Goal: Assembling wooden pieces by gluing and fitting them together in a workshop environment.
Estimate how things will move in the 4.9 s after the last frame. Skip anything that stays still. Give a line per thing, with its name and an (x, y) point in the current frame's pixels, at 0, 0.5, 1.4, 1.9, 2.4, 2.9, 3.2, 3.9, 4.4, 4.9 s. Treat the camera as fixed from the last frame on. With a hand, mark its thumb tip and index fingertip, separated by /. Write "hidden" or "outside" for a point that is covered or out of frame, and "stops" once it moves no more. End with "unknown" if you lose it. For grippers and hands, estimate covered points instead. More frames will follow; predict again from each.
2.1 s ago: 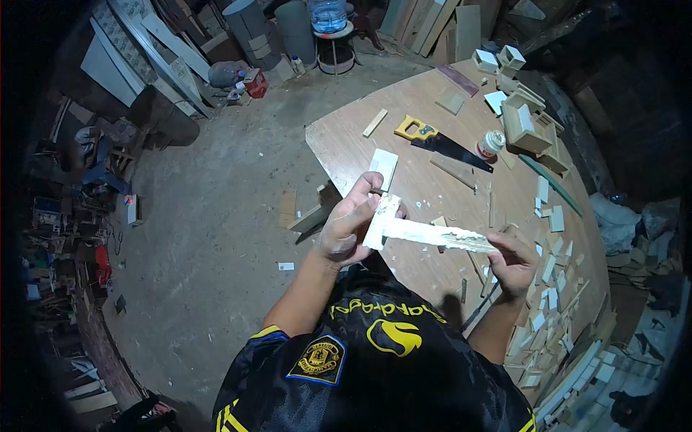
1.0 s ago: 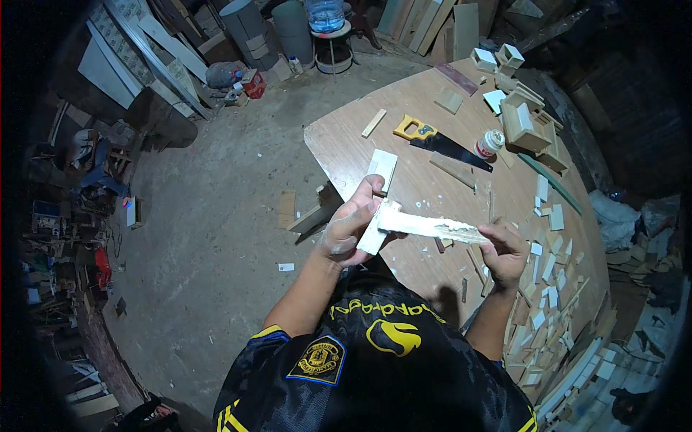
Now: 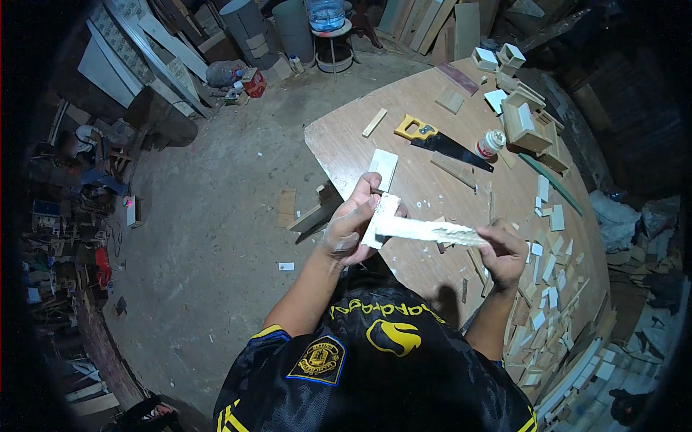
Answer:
short wooden strip: (379, 221) (377, 218) (378, 221) (388, 219) (397, 206) (402, 181) (408, 158) (395, 133) (369, 124) (372, 133)
glue-coated spreader stick: (431, 231) (424, 226) (433, 222) (432, 218) (449, 208) (444, 207) (453, 195) (516, 151) (508, 146) (507, 140)
left hand: (372, 196)/(379, 180) (367, 197)/(377, 180) (374, 199)/(380, 181) (387, 199)/(394, 181) (393, 187)/(405, 172) (405, 159)/(417, 151) (413, 138)/(421, 135) (397, 119)/(400, 119) (367, 110)/(372, 111) (366, 120)/(367, 123)
right hand: (480, 243)/(483, 223) (470, 242)/(470, 223) (477, 237)/(477, 220) (476, 237)/(478, 220) (488, 231)/(490, 215) (483, 223)/(485, 206) (490, 206)/(494, 191) (526, 158)/(531, 158) (515, 142)/(518, 146) (483, 117)/(488, 111)

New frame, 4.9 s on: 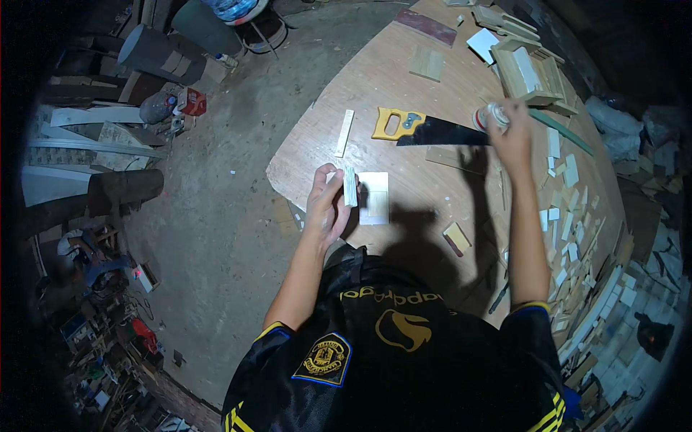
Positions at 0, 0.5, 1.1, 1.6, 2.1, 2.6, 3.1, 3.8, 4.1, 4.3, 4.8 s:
short wooden strip: (350, 187) (385, 189) (387, 186) (408, 181) (401, 198) (395, 191) (395, 200) (390, 201) stops
left hand: (337, 172)/(339, 172) (372, 169)/(353, 171) (379, 169)/(357, 171) (332, 181)/(324, 183) (279, 222)/(275, 227) (275, 231)/(274, 236) (275, 234)/(275, 237) (280, 236)/(281, 239) stops
right hand: (489, 113)/(494, 100) (382, 210)/(385, 191) (387, 190)/(394, 177) (405, 190)/(412, 177) (397, 203)/(407, 197) (389, 197)/(399, 191) (404, 202)/(396, 191) (399, 203)/(387, 199) (397, 203)/(386, 199) unknown

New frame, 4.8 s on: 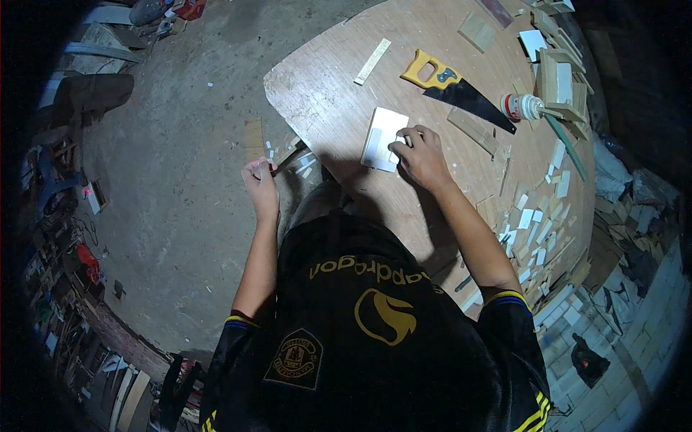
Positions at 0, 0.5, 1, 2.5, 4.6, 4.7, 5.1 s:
left hand: (263, 159)/(261, 162) (261, 160)/(261, 162) (264, 156)/(263, 158) (265, 155)/(265, 158) (370, 234)/(365, 235) (370, 235)/(364, 238) (370, 242)/(369, 238)
right hand: (405, 154)/(396, 147) (414, 147)/(410, 131) (405, 144)/(407, 136) (400, 146)/(402, 137) (400, 246)/(397, 237) (401, 246)/(398, 238) (407, 249)/(403, 241)

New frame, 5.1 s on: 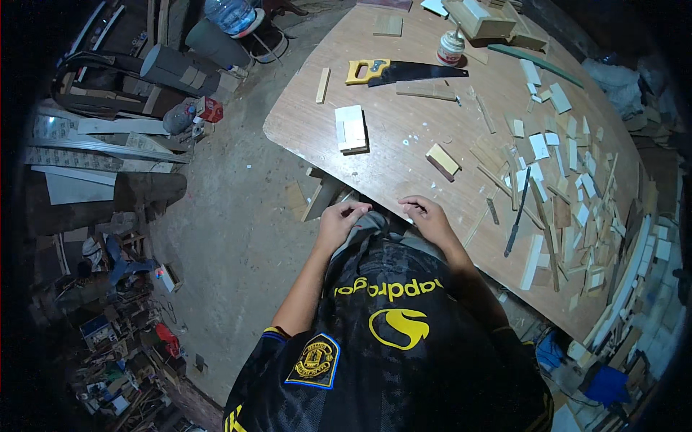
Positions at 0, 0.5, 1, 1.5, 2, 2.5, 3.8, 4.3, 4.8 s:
left hand: (363, 206)/(366, 207) (353, 205)/(357, 216) (350, 204)/(354, 222) (392, 208)/(389, 185) (479, 226)/(473, 173) (512, 219)/(490, 135) (489, 185)/(438, 105) (469, 177)/(432, 117) (325, 123)/(341, 108)
right hand: (407, 208)/(402, 203) (404, 207)/(399, 202) (409, 211)/(403, 207) (417, 193)/(410, 174) (524, 142)/(494, 110) (552, 132)/(518, 88) (595, 196)/(546, 38) (528, 201)/(508, 63) (524, 205)/(518, 179)

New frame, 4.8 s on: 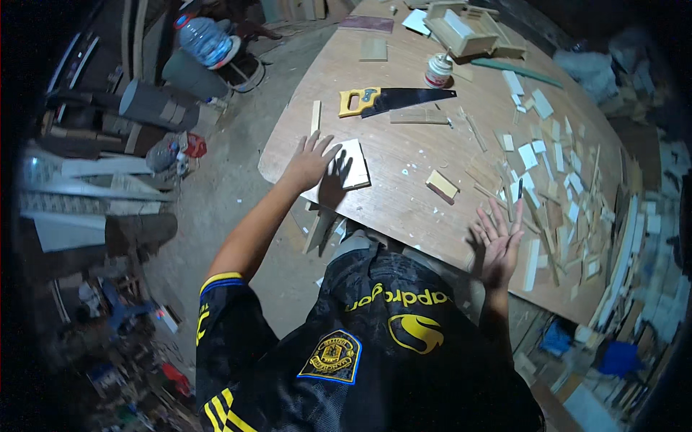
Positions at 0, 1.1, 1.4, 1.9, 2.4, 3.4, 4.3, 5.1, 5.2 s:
layered white wooden block: (351, 164) (357, 169) (374, 148) (371, 145) (368, 152) (381, 166) (384, 178) (384, 173) (382, 172)
left hand: (326, 161)/(340, 145) (334, 167)/(363, 146) (350, 171)/(367, 135) (350, 171)/(361, 132) (354, 167)/(362, 169) (361, 178)/(368, 144) (350, 152)/(357, 127) (365, 162)/(368, 160) (352, 152)/(353, 151)
right hand: (528, 230)/(519, 202) (456, 264)/(464, 241) (440, 252)/(456, 227) (434, 245)/(443, 220) (436, 252)/(447, 233) (417, 253)/(433, 231) (416, 251)/(430, 231) (406, 244)/(409, 233) (409, 243)/(411, 233)

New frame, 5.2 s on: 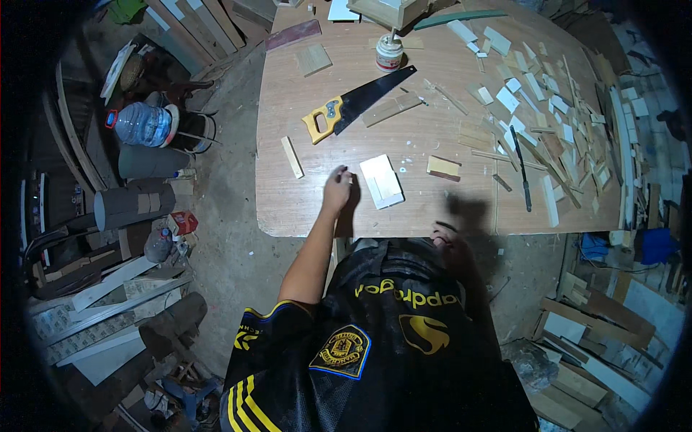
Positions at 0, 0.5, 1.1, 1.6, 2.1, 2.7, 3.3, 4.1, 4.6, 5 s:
long narrow wooden strip: (292, 157) (296, 160) (339, 195) (371, 190) (370, 186) (365, 192) (355, 192) (359, 190) stops
left hand: (344, 170)/(343, 167) (304, 166)/(307, 167) (340, 202)/(341, 200) (362, 198)/(360, 196) (365, 194)/(361, 190) (376, 197)/(371, 190) (373, 197)/(370, 192) (380, 201)/(375, 189) stops
right hand: (439, 240)/(436, 229) (469, 232)/(465, 223) (458, 205)/(452, 196) (470, 215)/(464, 205) (479, 218)/(473, 207) (459, 211)/(451, 204) (422, 180)/(419, 174) (425, 178)/(420, 171) (426, 179)/(420, 172) (417, 181)/(411, 170)

